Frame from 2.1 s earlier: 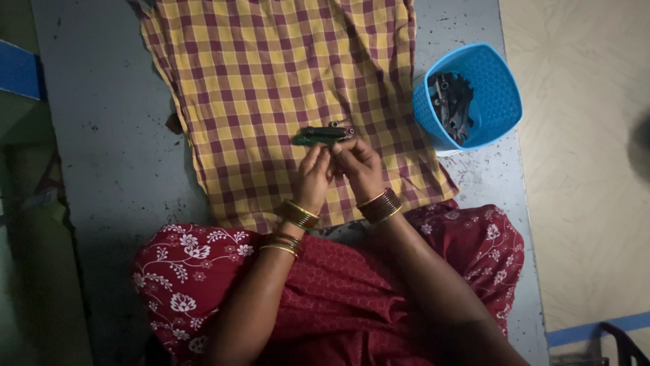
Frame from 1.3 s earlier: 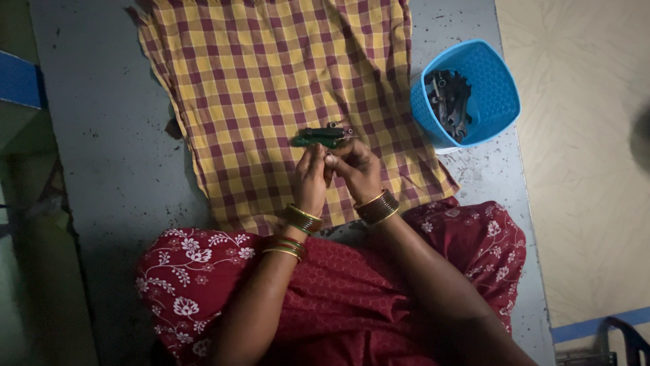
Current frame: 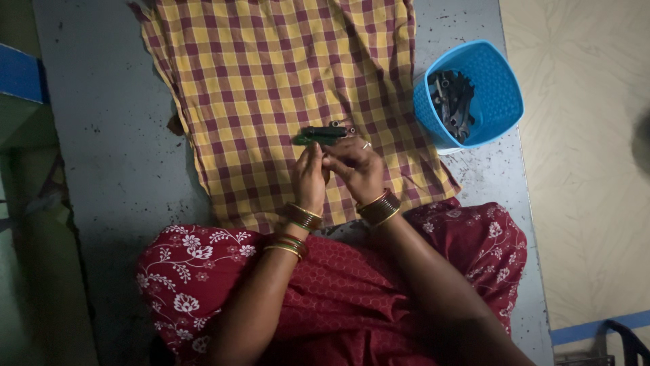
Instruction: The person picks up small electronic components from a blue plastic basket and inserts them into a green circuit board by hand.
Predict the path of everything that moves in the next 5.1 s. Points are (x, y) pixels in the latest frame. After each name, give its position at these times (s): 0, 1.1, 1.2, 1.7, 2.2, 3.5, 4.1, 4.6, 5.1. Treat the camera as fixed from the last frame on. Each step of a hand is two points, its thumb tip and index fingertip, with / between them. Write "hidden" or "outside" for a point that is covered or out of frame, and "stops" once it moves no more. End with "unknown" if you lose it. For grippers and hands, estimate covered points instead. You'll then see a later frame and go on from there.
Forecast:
small black part: (324, 155) (324, 154) (328, 154) (323, 156) (461, 103) hidden hidden hidden hidden
small black part: hidden hidden hidden hidden hidden (337, 149) (338, 151) (324, 156) (336, 153)
left hand: (314, 144)/(330, 151) (317, 145)/(330, 148) (322, 148)/(331, 151) (316, 146)/(326, 145) (325, 155)/(325, 150) (333, 153)/(336, 146) (334, 152)/(343, 159) (314, 146)/(329, 162) (333, 150)/(345, 153)
right hand: (325, 161)/(328, 152) (329, 159)/(326, 151) (335, 155)/(333, 152) (325, 160)/(323, 151) (465, 102)/(466, 102) (343, 152)/(341, 145) (343, 148)/(338, 150) (327, 161)/(332, 151) (340, 151)/(339, 154)

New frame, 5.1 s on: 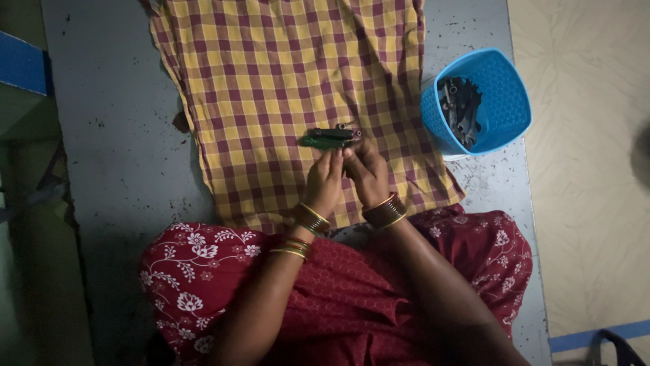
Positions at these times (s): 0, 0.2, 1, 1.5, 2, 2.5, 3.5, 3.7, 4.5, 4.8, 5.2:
small black part: (343, 151) (345, 149) (336, 155) (341, 153) (339, 156) (341, 156) (341, 151) (340, 150) (333, 156) (409, 119) (476, 111)
left hand: (340, 149)/(352, 152) (343, 152)/(349, 149) (326, 140)/(337, 165) (333, 145)/(345, 149) (330, 145)/(339, 168) (328, 146)/(339, 149) (332, 148)/(347, 160) (332, 145)/(346, 150) (322, 142)/(333, 171) (345, 159)/(350, 166) (344, 155)/(345, 156)
right hand: (347, 150)/(346, 153) (351, 147)/(348, 152) (340, 159)/(342, 155) (343, 156)/(346, 154) (343, 156)/(343, 153) (348, 153)/(346, 149) (342, 156)/(344, 154) (343, 155)/(345, 159) (337, 158)/(334, 150) (414, 116)/(402, 122) (474, 110)/(484, 100)

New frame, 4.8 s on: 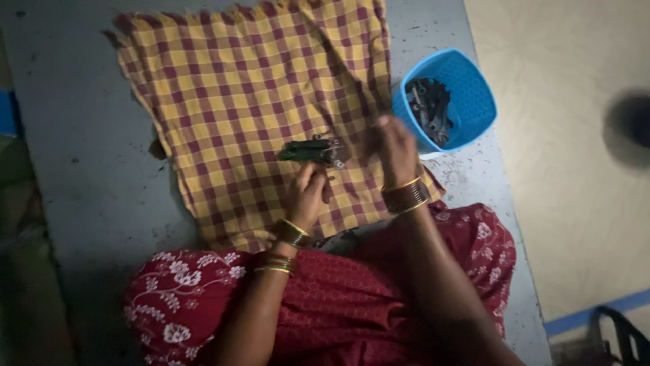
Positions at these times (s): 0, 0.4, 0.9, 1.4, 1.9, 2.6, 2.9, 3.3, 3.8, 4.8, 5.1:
small black part: (380, 124) (444, 110) hidden hidden hidden hidden hidden hidden hidden hidden hidden
small black part with ring end: hidden hidden hidden hidden (333, 142) (328, 179) (330, 178) (324, 169) stops
left hand: (323, 169)/(329, 175) (322, 166)/(323, 167) (301, 158)/(303, 158) (296, 154)/(300, 156) (296, 156)/(300, 156) (318, 164)/(335, 176) (311, 166)/(325, 173) (317, 169)/(322, 161) (324, 164)/(322, 156) (322, 166)/(334, 163) (318, 163)/(329, 165)
right hand: (384, 121)/(374, 128) (442, 109)/(450, 99) (335, 155)/(330, 137) (333, 132)/(331, 127) (333, 147)/(335, 141) (336, 192)/(337, 179) (343, 179)/(343, 170) (339, 169)/(334, 164) (325, 177)/(320, 161) (336, 160)/(334, 162) (330, 163)/(330, 165)

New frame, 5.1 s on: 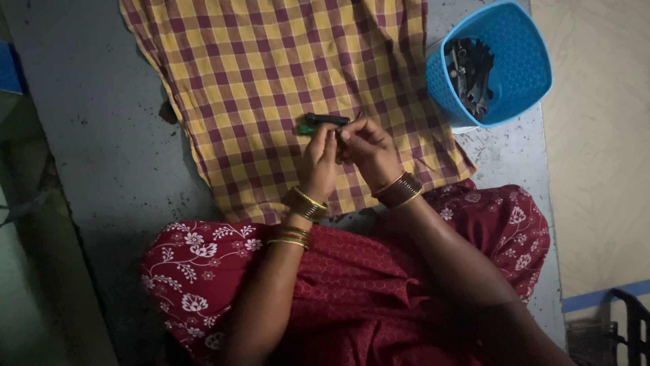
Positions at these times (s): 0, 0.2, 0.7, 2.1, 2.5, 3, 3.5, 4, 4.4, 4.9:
right hand: (347, 133)/(347, 134) (354, 129)/(353, 135) (342, 138)/(341, 135) (336, 143)/(339, 136) (352, 135)/(350, 138) (344, 139)/(345, 140) (339, 140)/(342, 141) (349, 133)/(346, 138) (339, 141)/(341, 137) (352, 130)/(350, 134)

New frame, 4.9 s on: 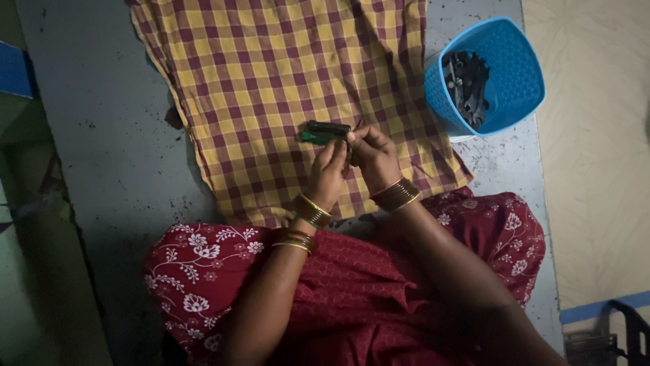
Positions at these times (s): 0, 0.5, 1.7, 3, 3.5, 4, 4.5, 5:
small black part with ring end: (347, 142) (339, 143) (337, 145) (343, 139) (337, 136) (349, 136) (333, 143) (339, 142)
left hand: (341, 143)/(355, 143) (330, 138)/(344, 140) (328, 136)/(343, 143) (335, 138)/(348, 137) (331, 134)/(340, 139) (343, 139)/(347, 138) (317, 130)/(332, 137) (331, 133)/(340, 138)
right hand: (353, 134)/(351, 139) (344, 141)/(341, 141) (341, 146)/(341, 137) (349, 135)/(345, 144) (345, 140)/(341, 139) (355, 131)/(349, 141) (340, 145)/(338, 134) (339, 147)/(342, 140)

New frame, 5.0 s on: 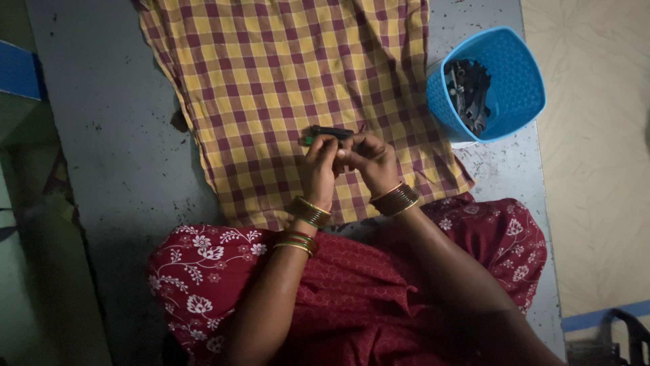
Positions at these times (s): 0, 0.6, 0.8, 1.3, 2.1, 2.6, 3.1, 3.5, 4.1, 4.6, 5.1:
left hand: (333, 140)/(341, 144) (339, 141)/(337, 144) (340, 141)/(336, 142) (332, 144)/(337, 148) (332, 150)/(338, 157) (333, 147)/(341, 151) (329, 147)/(334, 152) (332, 147)/(337, 155) (333, 146)/(343, 157) (333, 146)/(343, 153) (330, 146)/(336, 157)
right hand: (341, 153)/(343, 146) (342, 149)/(345, 139) (340, 154)/(341, 145) (345, 168)/(345, 154) (345, 162)/(339, 149) (349, 152)/(345, 142) (347, 159)/(341, 145) (344, 151)/(341, 139) (346, 152)/(342, 144) (347, 147)/(341, 141) (341, 166)/(338, 150)

